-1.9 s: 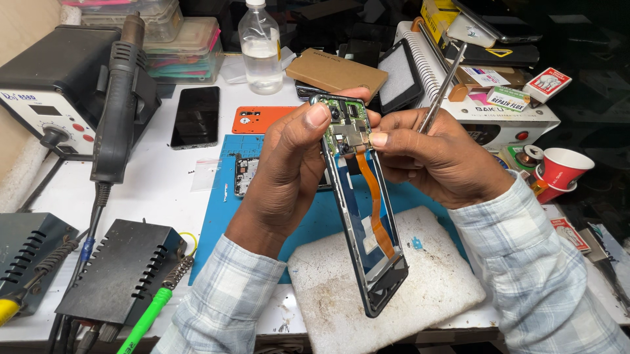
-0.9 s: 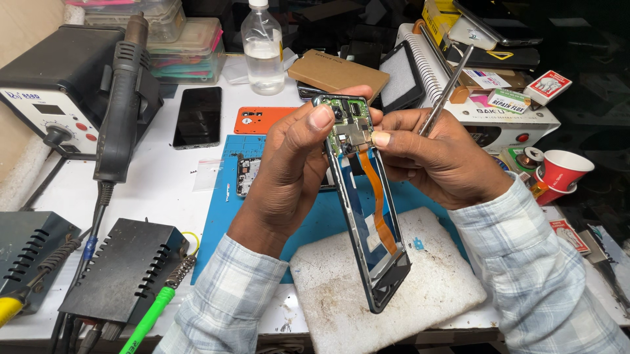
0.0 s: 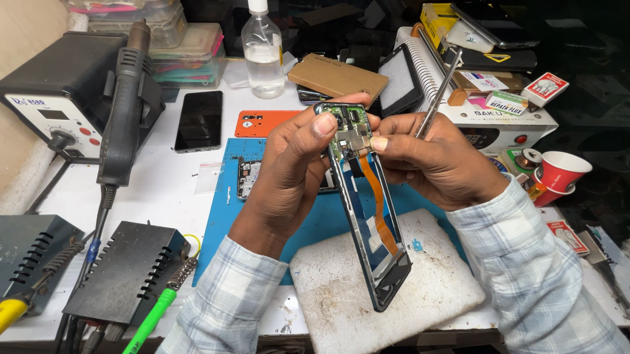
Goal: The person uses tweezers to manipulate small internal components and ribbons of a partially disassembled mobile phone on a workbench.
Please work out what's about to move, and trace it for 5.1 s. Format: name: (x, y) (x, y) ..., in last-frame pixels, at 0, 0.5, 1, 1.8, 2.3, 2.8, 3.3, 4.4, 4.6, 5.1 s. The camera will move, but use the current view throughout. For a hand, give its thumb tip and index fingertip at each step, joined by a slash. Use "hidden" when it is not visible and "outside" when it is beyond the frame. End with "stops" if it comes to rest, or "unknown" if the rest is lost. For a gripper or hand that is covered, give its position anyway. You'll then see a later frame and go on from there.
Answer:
opened phone frame with circuit board and orange ribbon: (364, 203) (357, 203) (348, 204) (351, 228) (348, 269) outside outside outside outside hidden
metal tweezers: (431, 114) (433, 115) (437, 119) (458, 126) (462, 163) outside outside hidden hidden hidden
left hand: (327, 121)/(363, 101) (314, 118)/(363, 106) (297, 119)/(358, 90) (290, 153)/(375, 107) (287, 193)/(370, 143) outside/(379, 286) outside unknown
right hand: (380, 139)/(375, 156) (379, 142)/(375, 156) (385, 136)/(371, 152) (401, 160)/(389, 170) (407, 199)/(383, 202) outside outside outside outside outside

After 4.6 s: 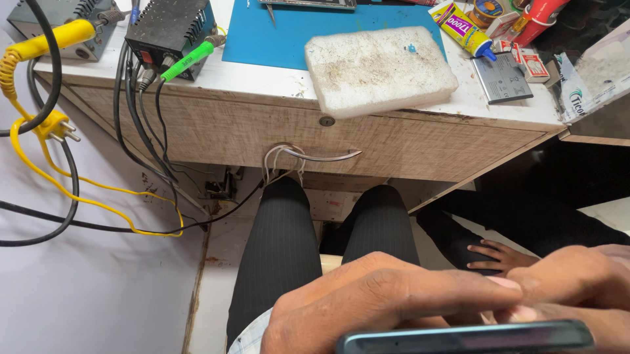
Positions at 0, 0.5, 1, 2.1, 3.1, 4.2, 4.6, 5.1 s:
opened phone frame with circuit board and orange ribbon: (463, 342) outside hidden hidden hidden outside outside outside
left hand: (480, 310)/(486, 271) outside/(453, 257) outside/(437, 282) (454, 325)/(441, 314) (455, 341)/(434, 348) (456, 341)/(430, 327) (453, 335)/(436, 334) (463, 328)/(430, 322)
right hand: (503, 303)/(476, 283) outside/(498, 319) outside/(487, 333) (501, 316)/(492, 323) (513, 353)/(480, 344) (492, 349)/(474, 334) (488, 351)/(476, 335) (480, 337)/(474, 317)

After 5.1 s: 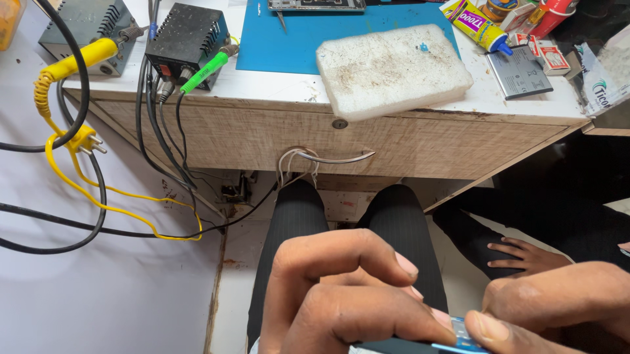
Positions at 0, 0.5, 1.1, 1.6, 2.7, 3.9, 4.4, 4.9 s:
opened phone frame with circuit board and orange ribbon: (423, 347) (419, 224) (393, 106) (400, 18) outside stops
metal tweezers: hidden hidden (548, 148) (520, 28) outside outside stops
left hand: (459, 317)/(427, 311) (465, 200)/(418, 188) (445, 54)/(396, 41) outside outside outside outside outside
right hand: (487, 331)/(479, 311) (459, 237)/(467, 201) (456, 157)/(451, 97) (430, 45)/(443, 5) outside outside stops

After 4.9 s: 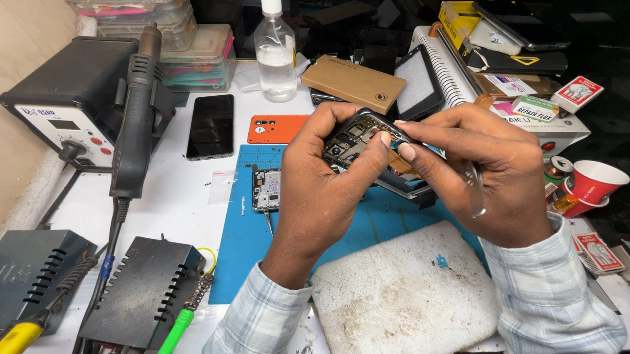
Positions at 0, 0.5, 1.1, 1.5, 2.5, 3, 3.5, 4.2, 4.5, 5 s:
opened phone frame with circuit board and orange ribbon: (383, 159) (384, 162) (384, 160) (381, 161) (385, 160) (385, 162) (405, 175) (408, 187) (390, 180) (390, 173)
metal tweezers: (470, 175) (470, 175) (479, 175) (479, 180) (485, 180) (483, 182) (497, 124) (485, 123) (534, 106) (469, 151)
left hand: (386, 138)/(376, 123) (390, 144)/(381, 127) (396, 146)/(383, 123) (396, 148)/(378, 134) (399, 149)/(378, 132) (399, 152)/(383, 130) (383, 141)/(397, 109) (390, 149)/(385, 98) (343, 108)/(362, 97) (346, 112)/(354, 96)
right hand: (410, 149)/(406, 124) (407, 145)/(404, 122) (408, 144)/(415, 120) (404, 146)/(412, 121) (410, 147)/(416, 121) (409, 144)/(411, 120) (430, 131)/(405, 123) (446, 117)/(415, 129) (604, 57)/(517, 104) (418, 145)/(424, 125)

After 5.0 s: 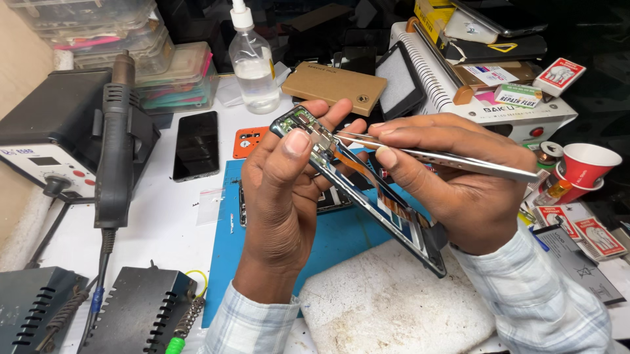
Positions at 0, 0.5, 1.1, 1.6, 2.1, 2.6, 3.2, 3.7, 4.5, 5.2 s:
opened phone frame with circuit board and orange ribbon: (362, 187) (365, 188) (365, 191) (363, 195) (382, 220) (354, 181) (352, 170) (353, 171) (358, 171) (360, 171)
metal tweezers: (438, 157) (432, 162) (435, 155) (480, 139) (439, 135) (423, 147) (447, 162) (460, 173) (461, 166) (463, 166)
left hand: (304, 132)/(321, 109) (315, 135)/(325, 109) (317, 138)/(325, 106) (318, 142)/(327, 104) (369, 225)/(384, 111) (355, 155)/(349, 108) (356, 152)/(340, 132) (360, 160)/(339, 138) (359, 154)/(344, 133) (360, 154)/(345, 132)
right hand: (386, 156)/(390, 135) (379, 159)/(381, 135) (389, 151)/(389, 132) (422, 133)/(418, 124) (412, 143)/(380, 146) (379, 160)/(368, 150) (380, 157)/(378, 136) (380, 157)/(379, 134) (383, 158)/(383, 134) (385, 157)/(385, 134)

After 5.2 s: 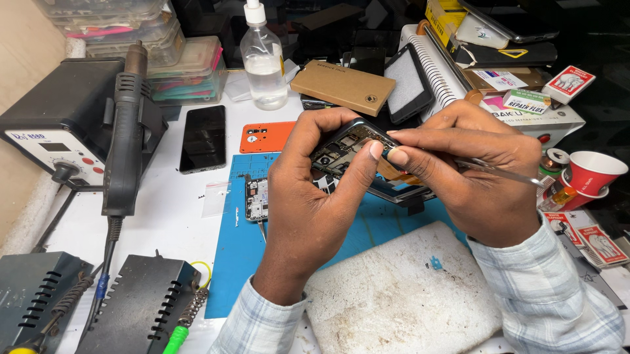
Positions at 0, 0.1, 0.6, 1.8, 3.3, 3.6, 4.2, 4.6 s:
opened phone frame with circuit board and orange ribbon: (372, 165) (372, 165) (374, 171) (376, 180) (368, 174) (368, 174) (370, 177) (379, 189)
metal tweezers: (476, 164) (479, 164) (478, 171) (472, 161) (460, 167) (460, 164) (464, 157) (460, 141)
left hand: (374, 148)/(360, 126) (375, 147)/(360, 125) (379, 152)/(356, 133) (373, 152)/(358, 114) (375, 155)/(353, 135) (378, 154)/(356, 134) (378, 155)/(358, 136) (363, 154)/(355, 115)
right hand: (397, 153)/(399, 130) (398, 154)/(399, 130) (396, 157)/(399, 132) (392, 153)/(395, 138) (385, 158)/(389, 140) (386, 161)/(389, 142) (387, 162)/(389, 148) (389, 156)/(388, 150)

